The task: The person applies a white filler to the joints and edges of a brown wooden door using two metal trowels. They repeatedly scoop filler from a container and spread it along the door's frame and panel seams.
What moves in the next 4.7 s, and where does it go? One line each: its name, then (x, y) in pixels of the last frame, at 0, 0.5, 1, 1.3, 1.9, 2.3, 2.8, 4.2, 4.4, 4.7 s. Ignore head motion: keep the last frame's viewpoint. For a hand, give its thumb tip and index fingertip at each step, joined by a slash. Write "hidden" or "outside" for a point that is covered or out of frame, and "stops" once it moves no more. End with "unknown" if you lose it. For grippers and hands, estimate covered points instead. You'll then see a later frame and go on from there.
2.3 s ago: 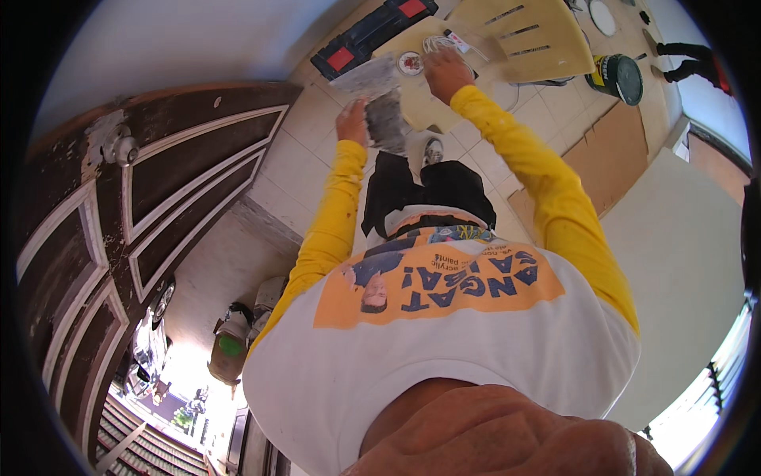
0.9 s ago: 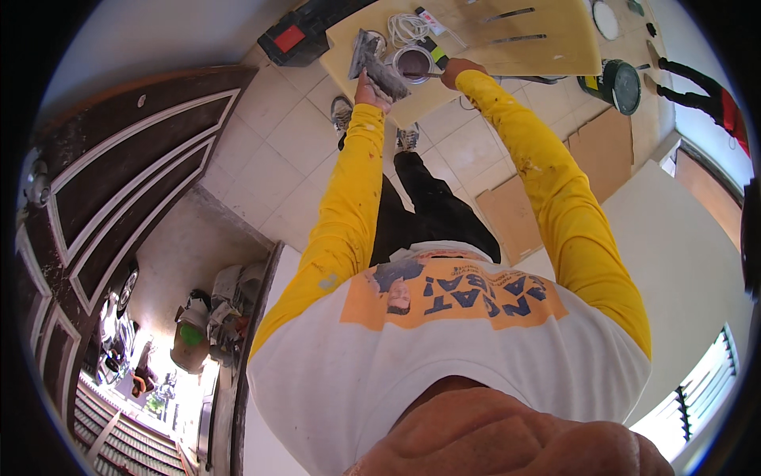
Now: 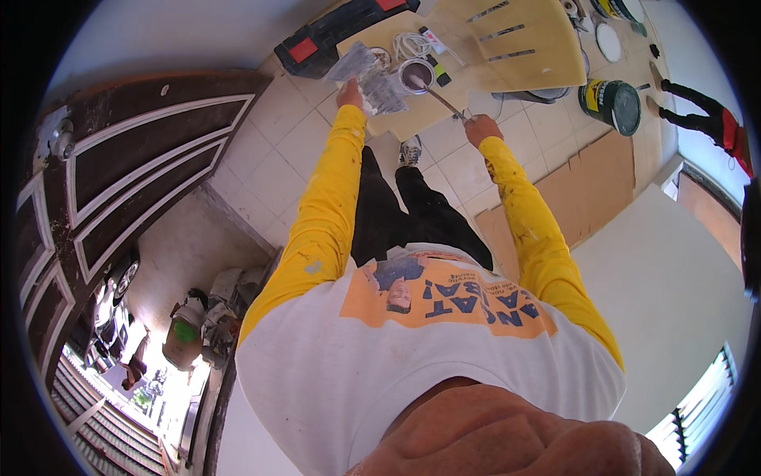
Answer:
metal trowel with crusted grip: (383, 93) (397, 71) (411, 46) (409, 23) (405, 22) (402, 14) (353, 103) (295, 160) (284, 154) (274, 149)
metal trowel: (353, 62) (366, 39) (368, 9) outside outside outside (311, 72) (382, 71) stops
long thin stirring stick: (444, 101) (468, 105) (477, 102) (491, 96) (493, 80) (502, 72) (460, 104) (444, 100) stops
left hand: (350, 77)/(354, 79) (372, 55)/(371, 59) (368, 29)/(380, 30) (361, 9)/(369, 14) (353, 10)/(359, 17) (353, 1)/(358, 9) (317, 92)/(329, 89) (270, 155)/(287, 144) (259, 151)/(276, 140) (251, 147)/(267, 136)
right hand: (465, 119)/(471, 122) (503, 138)/(504, 141) (506, 140)/(508, 131) (515, 133)/(519, 120) (527, 119)/(531, 111) (539, 108)/(553, 104) (469, 124)/(476, 132) (379, 81)/(390, 82) (381, 83)/(391, 85) (385, 83)/(392, 85)

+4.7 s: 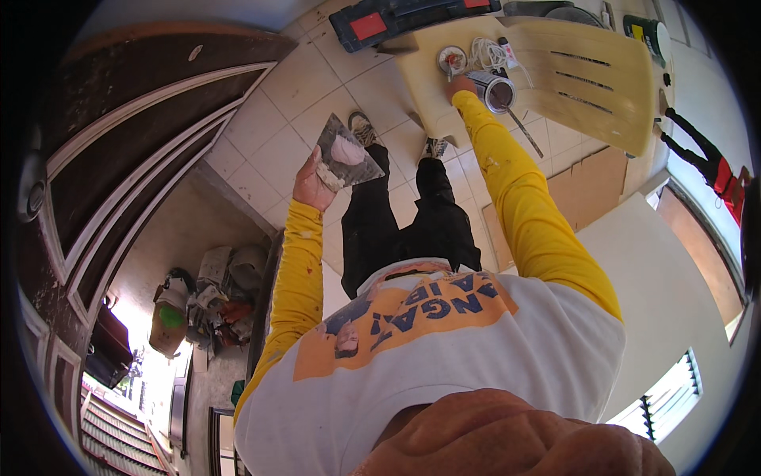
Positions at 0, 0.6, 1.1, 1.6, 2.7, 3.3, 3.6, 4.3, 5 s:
metal trowel with crusted grip: (345, 155) (356, 156) (370, 143) (461, 82) (594, 459) (485, 466) outside outside (508, 447)
metal trowel: (451, 71) (457, 81) (457, 89) (534, 130) (594, 422) outside (607, 404) (546, 458) (640, 423)
left hand: (314, 148)/(334, 135) (327, 152)/(346, 138) (343, 131)/(359, 122) (433, 57)/(450, 55) (560, 434)/(584, 471) outside outside outside outside
right hand: (448, 85)/(453, 87) (454, 88)/(460, 88) (458, 89)/(465, 89) (538, 144)/(533, 119) (618, 416)/(608, 428) (574, 461)/outside (623, 359)/(607, 431) (580, 433)/outside (652, 373)/(608, 446)

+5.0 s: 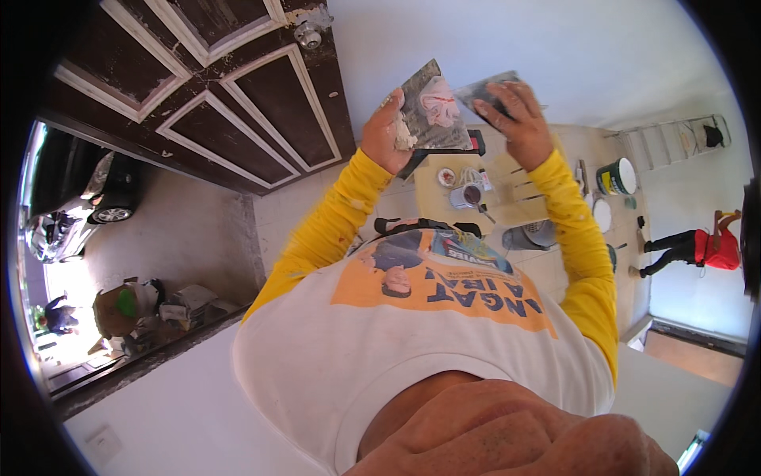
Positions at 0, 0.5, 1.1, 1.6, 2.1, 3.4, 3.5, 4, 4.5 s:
metal trowel with crusted grip: (432, 111) (494, 105) (451, 111) (449, 128) (486, 116) (425, 91) (445, 114) (423, 65) (475, 124)
metal trowel: (487, 96) (496, 142) (514, 131) (536, 124) (481, 150) (512, 120) (518, 120) (515, 137) (512, 142)
left hand: (397, 90)/(420, 84) (474, 144)/(491, 107) (420, 84)/(449, 87) (429, 95)/(452, 99) (462, 154)/(477, 120) (383, 80)/(400, 67) (406, 92)/(422, 87) (388, 73)/(403, 59) (455, 158)/(477, 138)
right hand: (508, 119)/(479, 102) (518, 126)/(494, 119) (516, 159)/(520, 123) (545, 125)/(535, 96) (501, 150)/(488, 144) (536, 134)/(524, 141) (538, 134)/(525, 146) (530, 147)/(522, 135) (526, 134)/(521, 130)

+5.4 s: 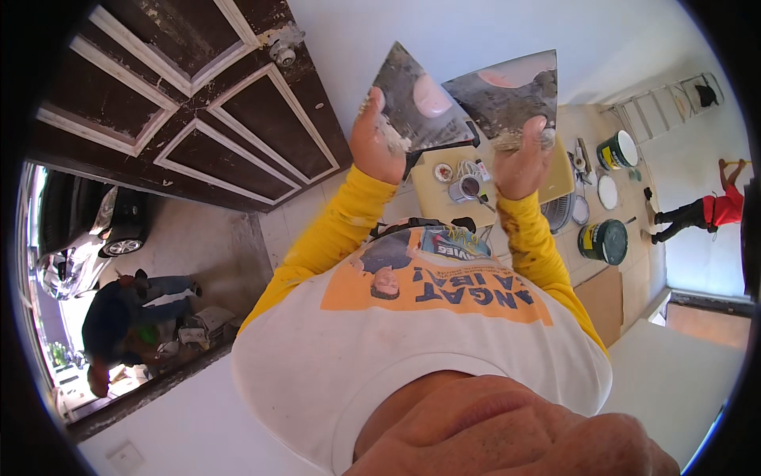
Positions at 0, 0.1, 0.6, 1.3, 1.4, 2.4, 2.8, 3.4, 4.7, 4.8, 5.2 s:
metal trowel with crusted grip: (416, 104) (427, 94) (448, 113) (410, 98) (390, 85) (363, 70) (426, 150) (386, 122) (373, 96) (372, 93) (377, 97)
metal trowel: (509, 98) (484, 98) (472, 139) (468, 96) (430, 153) (450, 130) (499, 105) (434, 99) (425, 94) (419, 105) (428, 104)
left hand: (380, 105)/(391, 85) (388, 86)/(399, 71) (427, 137)/(432, 109) (392, 116)/(380, 80) (376, 108)/(371, 74) (344, 104)/(347, 74) (399, 154)/(413, 134) (352, 106)/(383, 98) (351, 105)/(351, 83) (351, 105)/(352, 84) (352, 107)/(357, 89)
right hand: (514, 128)/(531, 110) (478, 143)/(485, 119) (488, 128)/(474, 119) (471, 140)/(475, 103) (449, 161)/(445, 132) (484, 119)/(460, 115) (509, 100)/(494, 90) (464, 127)/(428, 113) (441, 114)/(414, 94) stops

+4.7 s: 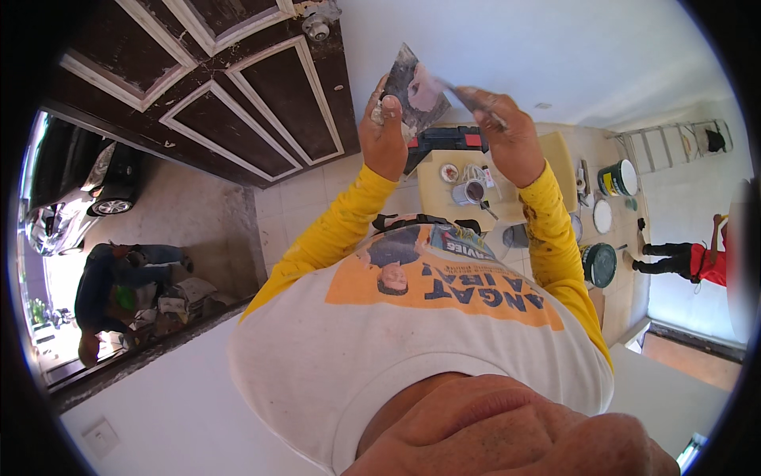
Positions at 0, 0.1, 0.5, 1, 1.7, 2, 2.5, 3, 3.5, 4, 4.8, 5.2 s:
metal trowel with crusted grip: (413, 90) (412, 88) (416, 92) (400, 77) (403, 101) (421, 95) (447, 111) (417, 105) (412, 97) (414, 90) (418, 111) (404, 98)
metal trowel: (465, 99) (457, 109) (466, 109) (505, 96) (540, 86) (474, 88) (484, 131) (451, 124) (488, 112) (445, 156) (509, 118) (490, 118)
left hand: (391, 96)/(390, 74) (392, 96)/(391, 75) (391, 98)/(395, 80) (362, 81)/(385, 71) (397, 126)/(396, 94) (398, 107)/(390, 76) (435, 137)/(441, 106) (390, 95)/(422, 90) (373, 85)/(390, 79) (378, 81)/(391, 73) (393, 104)/(413, 97) (374, 101)/(394, 87)
right hand: (477, 122)/(455, 97) (477, 120)/(455, 95) (482, 120)/(458, 94) (507, 112)/(501, 91) (526, 118)/(558, 95) (490, 130)/(491, 94) (495, 116)/(478, 112) (480, 157)/(452, 133) (500, 130)/(501, 113) (462, 163)/(458, 153) (509, 142)/(507, 111) (491, 135)/(477, 103)

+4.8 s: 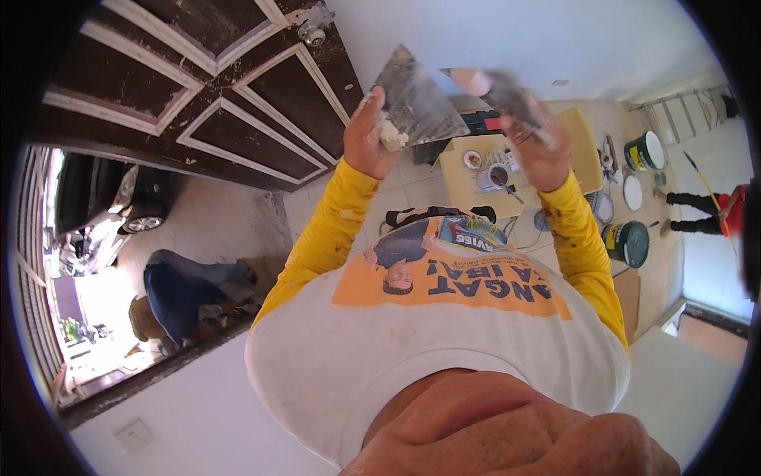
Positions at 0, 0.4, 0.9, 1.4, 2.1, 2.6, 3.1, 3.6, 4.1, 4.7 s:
metal trowel with crusted grip: (414, 104) (397, 93) (382, 111) (288, 122) (217, 157) (196, 137) (200, 162) (201, 123) (187, 146) (188, 138)
metal trowel: (502, 98) (491, 101) (417, 121) (326, 108) (240, 103) (231, 121) (221, 56) (201, 93) (219, 111) (190, 74)
left hand: (388, 100)/(407, 90) (367, 101)/(386, 83) (373, 137)/(364, 111) (283, 144)/(274, 125) (195, 176)/(200, 154) (217, 148)/(194, 136) (199, 175)/(195, 163) (181, 151)/(185, 140) (193, 157)/(179, 145) (166, 173)/(164, 157)
right hand: (508, 123)/(497, 91) (495, 118)/(474, 87) (446, 135)/(417, 113) (344, 112)/(315, 106) (266, 92)/(233, 109) (221, 99)/(216, 114) (237, 57)/(231, 39) (219, 99)/(208, 89) (230, 84)/(221, 96) (207, 55)/(201, 49)

